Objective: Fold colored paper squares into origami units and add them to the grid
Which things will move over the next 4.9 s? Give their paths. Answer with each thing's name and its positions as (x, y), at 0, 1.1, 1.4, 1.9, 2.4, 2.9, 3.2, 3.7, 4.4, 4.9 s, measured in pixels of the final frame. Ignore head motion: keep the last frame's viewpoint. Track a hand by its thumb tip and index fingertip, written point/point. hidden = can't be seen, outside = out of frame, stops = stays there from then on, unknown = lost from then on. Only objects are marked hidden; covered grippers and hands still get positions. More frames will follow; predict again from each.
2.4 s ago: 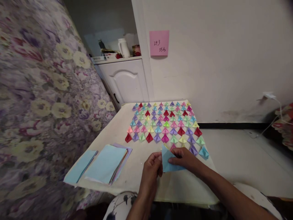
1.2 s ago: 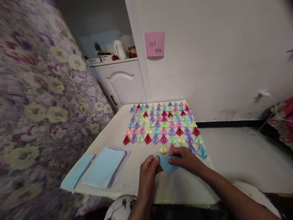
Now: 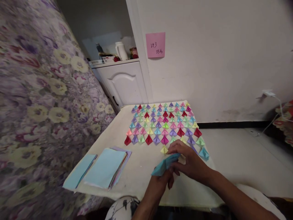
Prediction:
light blue folded origami paper: (165, 165) (162, 169) (163, 171) (166, 166) (169, 175) (172, 182) (176, 188) (173, 182) (169, 169) (164, 164)
left hand: (174, 166)/(179, 172) (173, 167)/(176, 170) (174, 168)/(175, 175) (173, 173)/(173, 155) (164, 171)/(170, 160) (171, 181)/(171, 174) (173, 192)/(169, 190) (167, 187)/(165, 178) (162, 175)/(160, 173) (163, 168)/(161, 166)
right hand: (175, 164)/(169, 156) (174, 163)/(171, 162) (173, 168)/(168, 166) (175, 166)/(171, 167) (175, 173)/(171, 172) (175, 183)/(171, 182) (180, 193)/(175, 187) (182, 190)/(183, 180) (180, 176)/(174, 165) (174, 171)/(170, 159)

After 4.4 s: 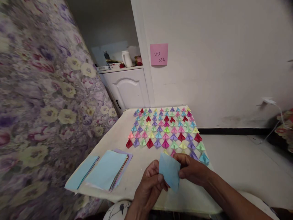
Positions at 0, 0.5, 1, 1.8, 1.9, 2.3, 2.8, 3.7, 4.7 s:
light blue folded origami paper: (170, 170) (165, 166) (161, 163) (167, 163) stops
left hand: (164, 176)/(161, 174) (164, 170)/(162, 168) (163, 168)/(159, 161) (161, 163)/(157, 156) (162, 164)/(159, 157) (173, 169)/(179, 172) (172, 168)/(176, 168) (170, 166)/(170, 162) (169, 166)/(173, 165)
right hand: (181, 178)/(175, 167) (175, 173)/(171, 162) (169, 167)/(167, 148) (169, 164)/(167, 148) (170, 164)/(167, 148) (170, 166)/(167, 154) (172, 165)/(167, 152) (172, 163)/(170, 161) (170, 164)/(168, 162)

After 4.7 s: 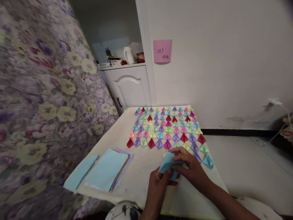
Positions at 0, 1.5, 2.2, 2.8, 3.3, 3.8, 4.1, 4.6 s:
light blue folded origami paper: (168, 164) (169, 169) (169, 170) (169, 169) (168, 167) (165, 166) (165, 165) (169, 165)
left hand: (172, 168)/(177, 167) (161, 168)/(170, 174) (166, 167)/(171, 170) (163, 164)/(170, 169) (167, 167)/(169, 172) (166, 166)/(166, 168) (165, 166)/(165, 169) (166, 165)/(168, 171)
right hand: (174, 167)/(171, 165) (179, 171)/(170, 172) (176, 171)/(169, 175) (174, 169)/(168, 175) (177, 170)/(169, 168) (174, 169)/(172, 163) (175, 160)/(173, 159) (170, 169)/(170, 163)

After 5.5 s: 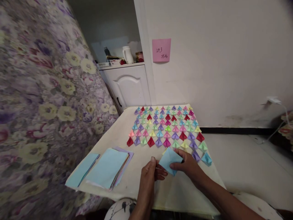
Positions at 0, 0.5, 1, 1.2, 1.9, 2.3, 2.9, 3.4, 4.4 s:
light blue folded origami paper: (169, 161) (170, 160) (169, 160) (169, 161) (169, 161) (168, 162) (165, 161) stops
left hand: (156, 157)/(163, 165) (164, 163)/(165, 170) (173, 170)/(172, 171) (173, 168)/(173, 170) (173, 171)/(171, 168) (171, 168)/(170, 167) (167, 166)/(167, 164) (167, 166)/(167, 165) (166, 166)/(161, 159)
right hand: (171, 167)/(171, 157) (171, 165)/(170, 155) (171, 163)/(170, 158) (171, 163)/(171, 158) (171, 165)/(171, 160) (170, 165)/(171, 160) (168, 166)/(167, 162) (169, 165)/(166, 160) (168, 164)/(167, 164)

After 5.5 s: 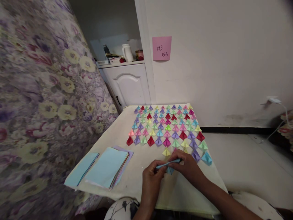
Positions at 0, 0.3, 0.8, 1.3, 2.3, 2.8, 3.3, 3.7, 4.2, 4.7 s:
light blue folded origami paper: (168, 166) (169, 166) (169, 168) (169, 168) (167, 163) (166, 163) (166, 162) (170, 157) (167, 162) (168, 165)
left hand: (167, 166)/(167, 166) (167, 166)/(167, 166) (167, 167)/(168, 171) (169, 166)/(168, 162) (169, 166)/(166, 165) (169, 166)/(167, 163) (169, 167)/(169, 160) (167, 164)/(167, 155) (167, 163)/(166, 164) (166, 162)/(167, 167)

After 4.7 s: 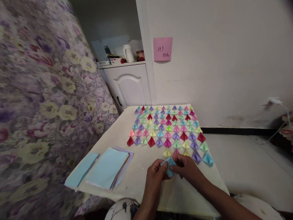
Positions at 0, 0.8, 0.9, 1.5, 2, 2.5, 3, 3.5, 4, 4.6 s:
left hand: (167, 163)/(168, 169) (168, 163)/(171, 167) (167, 162)/(169, 166) (169, 164)/(169, 168) (170, 165)/(170, 170) (170, 167)/(172, 170) (172, 167)/(172, 172) (171, 168)/(171, 172) (172, 169)/(172, 177) (173, 172)/(174, 177)

